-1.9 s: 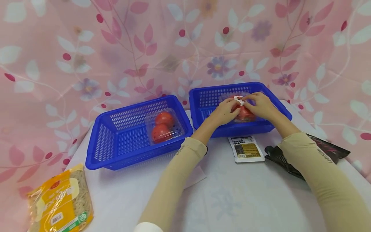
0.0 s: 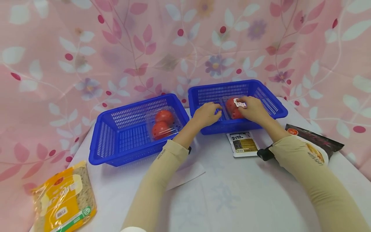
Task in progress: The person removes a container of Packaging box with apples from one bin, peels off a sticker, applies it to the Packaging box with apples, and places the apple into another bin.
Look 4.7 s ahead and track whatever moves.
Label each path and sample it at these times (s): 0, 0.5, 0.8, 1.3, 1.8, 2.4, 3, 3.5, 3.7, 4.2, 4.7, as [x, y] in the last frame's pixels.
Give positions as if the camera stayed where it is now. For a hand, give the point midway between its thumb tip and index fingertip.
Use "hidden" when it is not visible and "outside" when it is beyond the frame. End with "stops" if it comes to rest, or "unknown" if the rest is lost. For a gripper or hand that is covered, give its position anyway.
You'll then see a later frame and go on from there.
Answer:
left hand: [221, 110] [207, 112] [198, 112] [186, 113] [171, 115] [156, 118] stops
right hand: [238, 104] [219, 107] [209, 109] [195, 112] [180, 116] [164, 125] [162, 120] [161, 119] stops

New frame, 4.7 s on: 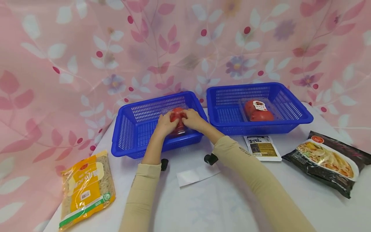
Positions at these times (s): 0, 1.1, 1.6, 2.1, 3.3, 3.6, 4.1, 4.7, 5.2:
clear plastic box of red fruit: [177, 120] [177, 116] [177, 111] [180, 107] [196, 114] [202, 119] [212, 129] [222, 145] [226, 159]
left hand: [175, 115] [174, 112] [172, 108] [177, 104] [194, 115] [200, 122] [211, 137] [220, 160] [225, 176]
right hand: [180, 115] [180, 111] [180, 108] [185, 102] [205, 108] [210, 116] [222, 127] [234, 147] [238, 164]

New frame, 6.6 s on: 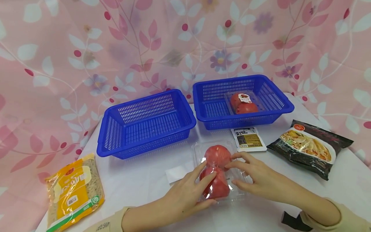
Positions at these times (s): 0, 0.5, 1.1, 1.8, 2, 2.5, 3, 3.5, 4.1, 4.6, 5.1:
white sticker backing paper: [179, 173] [179, 173] [179, 173] [179, 173] [179, 173] [179, 173] [186, 167] [186, 163] [184, 162] [171, 156] [174, 150]
fruit label sticker: hidden hidden hidden hidden hidden hidden hidden hidden [178, 167] [167, 158] [172, 153]
left hand: [215, 188] [215, 189] [214, 188] [206, 186] [197, 183] [180, 174] [178, 175] [177, 173] [173, 168] [165, 158] [168, 149]

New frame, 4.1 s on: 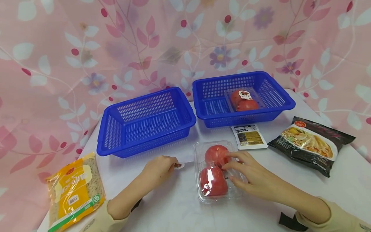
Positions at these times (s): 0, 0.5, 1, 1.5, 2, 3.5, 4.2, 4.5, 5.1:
white sticker backing paper: [183, 161] [169, 157] [169, 152] [182, 157] [205, 164] [205, 147] [195, 151] [195, 151] [194, 158]
fruit label sticker: [179, 166] [167, 157] [171, 152] [190, 153] [208, 165] [212, 166] [211, 164] [211, 162] [216, 163]
left hand: [174, 167] [165, 156] [168, 148] [189, 154] [212, 160] [210, 162] [207, 165] [205, 164] [200, 166]
right hand: [226, 175] [225, 175] [222, 173] [218, 168] [218, 162] [219, 161] [218, 159] [217, 157] [220, 156]

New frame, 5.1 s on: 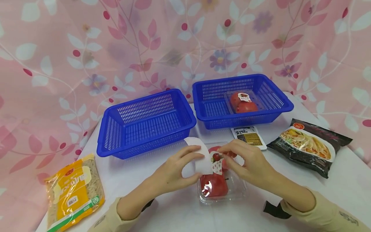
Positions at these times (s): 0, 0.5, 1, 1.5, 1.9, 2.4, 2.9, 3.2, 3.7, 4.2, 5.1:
white sticker backing paper: [199, 155] [198, 157] [186, 161] [174, 175] [172, 174] [171, 164] stops
left hand: [201, 167] [192, 166] [180, 167] [173, 172] [173, 177] [174, 176] [194, 171] [201, 165] [211, 164] [215, 170] [210, 181]

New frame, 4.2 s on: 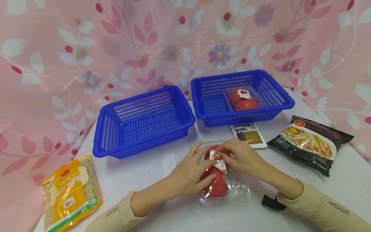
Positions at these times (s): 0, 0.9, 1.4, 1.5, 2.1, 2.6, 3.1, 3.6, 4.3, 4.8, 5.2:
clear plastic box of red fruit: [219, 172] [219, 172] [219, 172] [219, 172] [217, 173] [216, 172] [215, 171] [216, 166] [219, 148] [218, 131] [219, 116]
fruit label sticker: [217, 160] [217, 162] [218, 162] [218, 162] [215, 162] [215, 162] [214, 161] [216, 155] [220, 138] [220, 121] [219, 105]
left hand: [215, 170] [210, 182] [212, 181] [212, 181] [214, 180] [215, 178] [215, 177] [215, 172] [218, 156] [217, 134] [216, 117]
right hand: [218, 154] [220, 157] [221, 161] [221, 162] [218, 165] [217, 165] [217, 165] [219, 159] [224, 142] [223, 124] [221, 108]

